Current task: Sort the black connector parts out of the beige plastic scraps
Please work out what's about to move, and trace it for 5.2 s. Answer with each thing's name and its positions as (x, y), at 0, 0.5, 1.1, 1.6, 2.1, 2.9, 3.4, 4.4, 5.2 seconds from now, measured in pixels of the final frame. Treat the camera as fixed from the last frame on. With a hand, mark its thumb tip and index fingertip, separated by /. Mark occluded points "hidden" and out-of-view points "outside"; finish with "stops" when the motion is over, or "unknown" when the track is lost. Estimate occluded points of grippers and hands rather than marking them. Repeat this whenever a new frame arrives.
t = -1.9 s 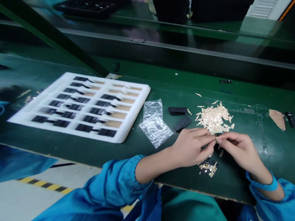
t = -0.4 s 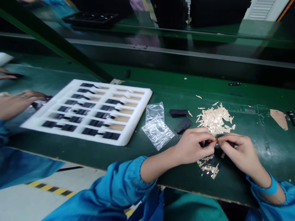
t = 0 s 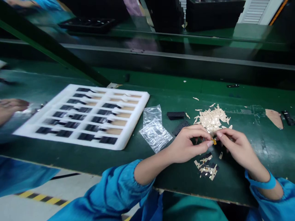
black rectangular plastic housing: (180, 127) (180, 127) (180, 127) (180, 127) (180, 127) (180, 127) (180, 127) (179, 125) (210, 136)
left hand: (212, 143)/(213, 145) (211, 136)/(213, 139) (210, 140)/(211, 142) (211, 142)/(213, 143) (214, 143)/(212, 142) (216, 143)/(209, 149) (216, 144)/(208, 150) (180, 124)/(176, 126) (209, 145)/(213, 126)
right hand: (217, 134)/(215, 141) (217, 139)/(217, 144) (215, 139)/(216, 140) (215, 138)/(216, 141) (216, 137)/(217, 141) (212, 144)/(214, 148) (212, 145)/(213, 149) (215, 141)/(216, 146) (216, 134)/(216, 138)

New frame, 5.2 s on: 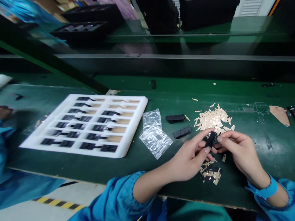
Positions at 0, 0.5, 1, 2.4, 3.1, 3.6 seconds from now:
right hand: (217, 138)/(218, 140) (217, 138)/(218, 140) (216, 139)/(217, 141) (214, 140)/(216, 145) (211, 143)/(216, 144) (216, 140)/(218, 146)

